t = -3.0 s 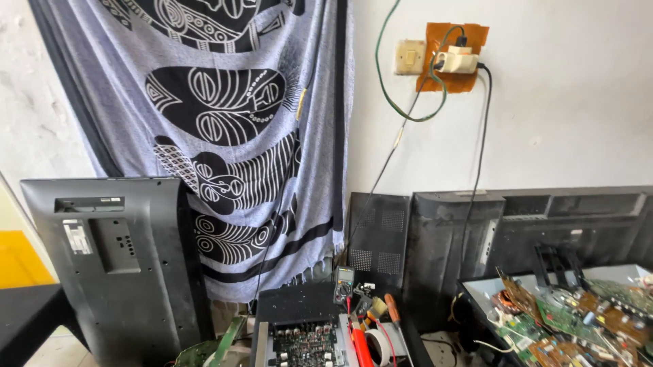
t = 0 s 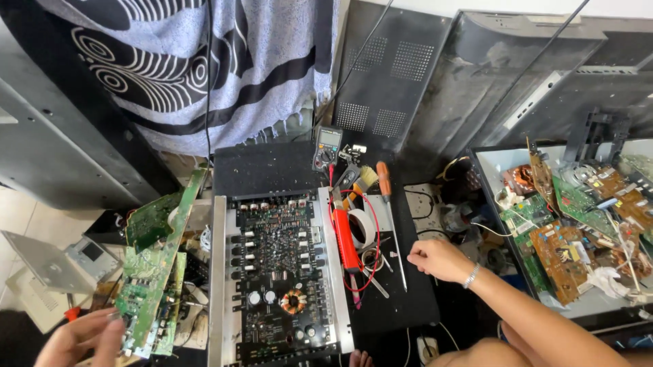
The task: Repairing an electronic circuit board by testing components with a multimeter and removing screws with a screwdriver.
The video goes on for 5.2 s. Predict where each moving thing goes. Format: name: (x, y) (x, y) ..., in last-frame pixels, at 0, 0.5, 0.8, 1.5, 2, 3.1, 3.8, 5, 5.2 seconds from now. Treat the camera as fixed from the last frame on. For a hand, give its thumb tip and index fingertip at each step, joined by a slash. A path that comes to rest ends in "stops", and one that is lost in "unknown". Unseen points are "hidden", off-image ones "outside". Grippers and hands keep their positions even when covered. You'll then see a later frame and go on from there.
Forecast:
red utility knife: (345, 236) (345, 236) (345, 236) (345, 236) (343, 239) (303, 275) (301, 281) (305, 288) (304, 289)
small electronic component: hidden (225, 276) (233, 278) (237, 271) (289, 236) (272, 221) stops
right hand: (411, 258)/(417, 266) (398, 257)/(414, 262) (404, 264)/(411, 263) (399, 245)/(405, 236) (340, 240)/(347, 219) (296, 246)/(291, 228) (292, 256)/(286, 230) (298, 258)/(287, 235) (297, 259)/(286, 236)

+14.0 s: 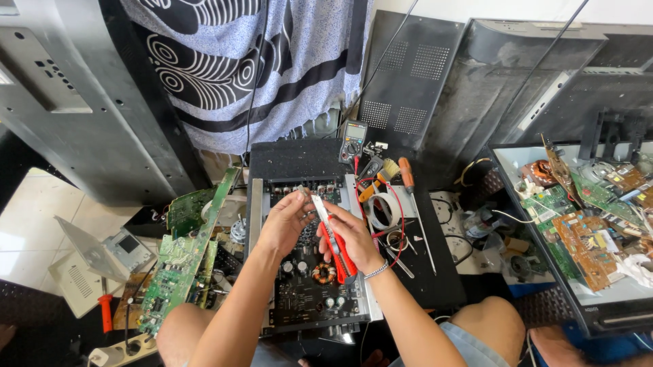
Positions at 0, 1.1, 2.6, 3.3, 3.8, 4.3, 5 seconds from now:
red utility knife: (334, 240) (337, 249) (343, 260) (341, 261) (347, 262) (347, 262) (331, 248)
right hand: (331, 221)/(319, 203) (320, 204)/(316, 213) (312, 197)/(316, 223) (318, 199)/(314, 211) (315, 200)/(317, 211) (311, 199)/(316, 216) (314, 194)/(312, 200)

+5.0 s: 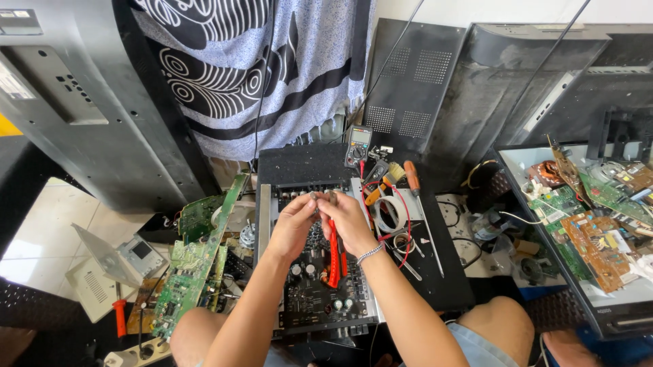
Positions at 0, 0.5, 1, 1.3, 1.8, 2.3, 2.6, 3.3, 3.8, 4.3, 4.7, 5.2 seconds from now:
red utility knife: (336, 253) (335, 252) (346, 242) (350, 234) (423, 210) (385, 232) stops
small electronic component: (317, 197) (325, 199) (315, 199) (316, 197) (320, 200) (322, 200) (315, 199) (319, 198) (319, 200) (338, 195) (326, 202) (304, 217)
orange-handled brush: (387, 182) (387, 182) (387, 182) (387, 182) (387, 182) (387, 182) (387, 182) (385, 185) (394, 167) (392, 184) (416, 163) (407, 193)
left hand: (318, 200)/(321, 192) (323, 203)/(323, 201) (310, 197)/(315, 197) (312, 197)/(309, 192) (316, 201)/(314, 197) (314, 201)/(322, 203) (309, 205)/(314, 195) (317, 203)/(319, 199) (318, 203)/(319, 199) (336, 199)/(336, 198) (321, 203)/(324, 204) (300, 216)/(302, 213)
right hand: (318, 199)/(316, 204) (326, 206)/(321, 208) (343, 197)/(342, 202) (350, 185)/(352, 189) (425, 163)/(429, 158) (381, 198)/(380, 182) (398, 187)/(391, 178) (387, 186)/(383, 183) (402, 164)/(403, 156) (370, 191)/(376, 182) (405, 174)/(407, 159) (418, 192)/(413, 179)

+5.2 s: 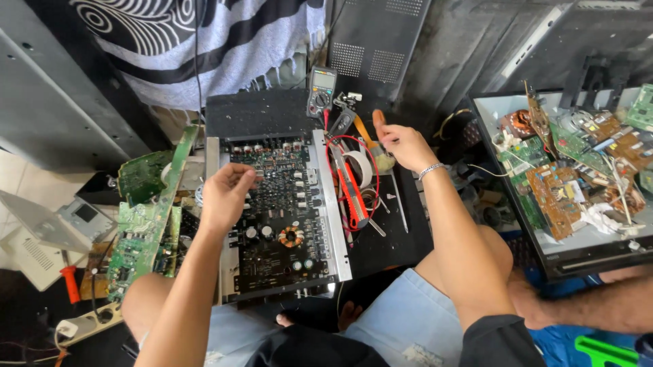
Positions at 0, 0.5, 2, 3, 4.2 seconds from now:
right hand: (385, 145)/(381, 131) (374, 163)/(372, 153) (343, 105)/(339, 106) (358, 114)/(358, 109) (292, 205)/(289, 206)

